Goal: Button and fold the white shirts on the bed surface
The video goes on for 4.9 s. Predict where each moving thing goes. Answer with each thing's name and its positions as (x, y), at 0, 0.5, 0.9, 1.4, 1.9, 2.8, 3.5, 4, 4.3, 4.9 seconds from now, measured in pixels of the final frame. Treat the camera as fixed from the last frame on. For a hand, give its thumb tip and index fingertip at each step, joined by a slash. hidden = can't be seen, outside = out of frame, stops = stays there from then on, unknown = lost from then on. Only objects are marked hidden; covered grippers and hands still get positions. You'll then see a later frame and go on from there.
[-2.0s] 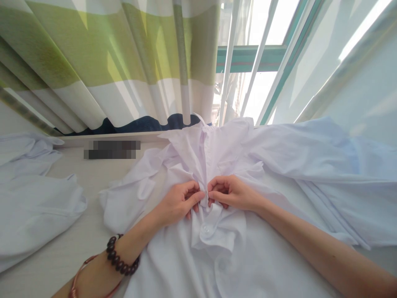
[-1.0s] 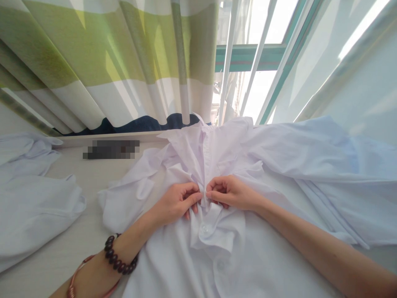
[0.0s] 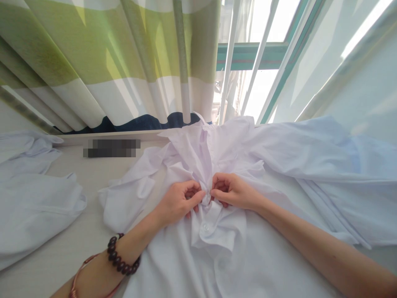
left hand: (207, 193)/(201, 200) (207, 193)/(201, 200) (207, 192)/(201, 200) (204, 193)/(198, 202) (204, 188)/(199, 187) (203, 189)/(203, 190) (201, 189)/(202, 192) (201, 188)/(204, 190) (204, 189)/(205, 193) (201, 188)/(200, 191)
right hand: (212, 196)/(215, 196) (217, 194)/(213, 196) (210, 196)/(211, 197) (208, 196)/(210, 199) (207, 193)/(210, 196) (208, 195)/(209, 197) (207, 194)/(208, 198) (206, 193)/(206, 195) stops

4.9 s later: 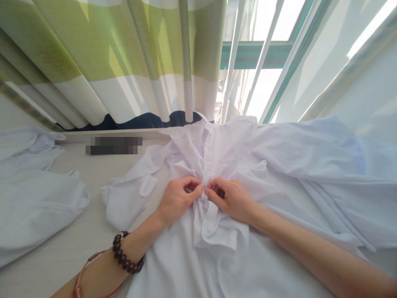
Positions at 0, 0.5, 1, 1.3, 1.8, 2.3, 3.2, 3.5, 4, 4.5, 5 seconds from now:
white button-up shirt: (208, 211) (209, 210) (209, 211) (209, 211) (209, 209) (209, 209) (208, 198) (207, 196) (205, 191) stops
left hand: (203, 187)/(203, 189) (206, 187)/(203, 190) (210, 190)/(206, 195) (205, 190)/(204, 195) (210, 192)/(199, 180) (188, 210)/(188, 196) (206, 161)/(197, 161) (203, 162)/(189, 154) (205, 158)/(202, 163) (206, 162)/(207, 168) (202, 163)/(204, 168)
right hand: (207, 191)/(208, 195) (209, 190)/(217, 201) (211, 192)/(217, 200) (210, 191)/(216, 201) (216, 173)/(219, 181) (232, 199)/(236, 202) (211, 179)/(219, 185) (222, 170)/(224, 165) (215, 160)/(214, 159) (208, 156)/(214, 158) (209, 161)/(213, 155)

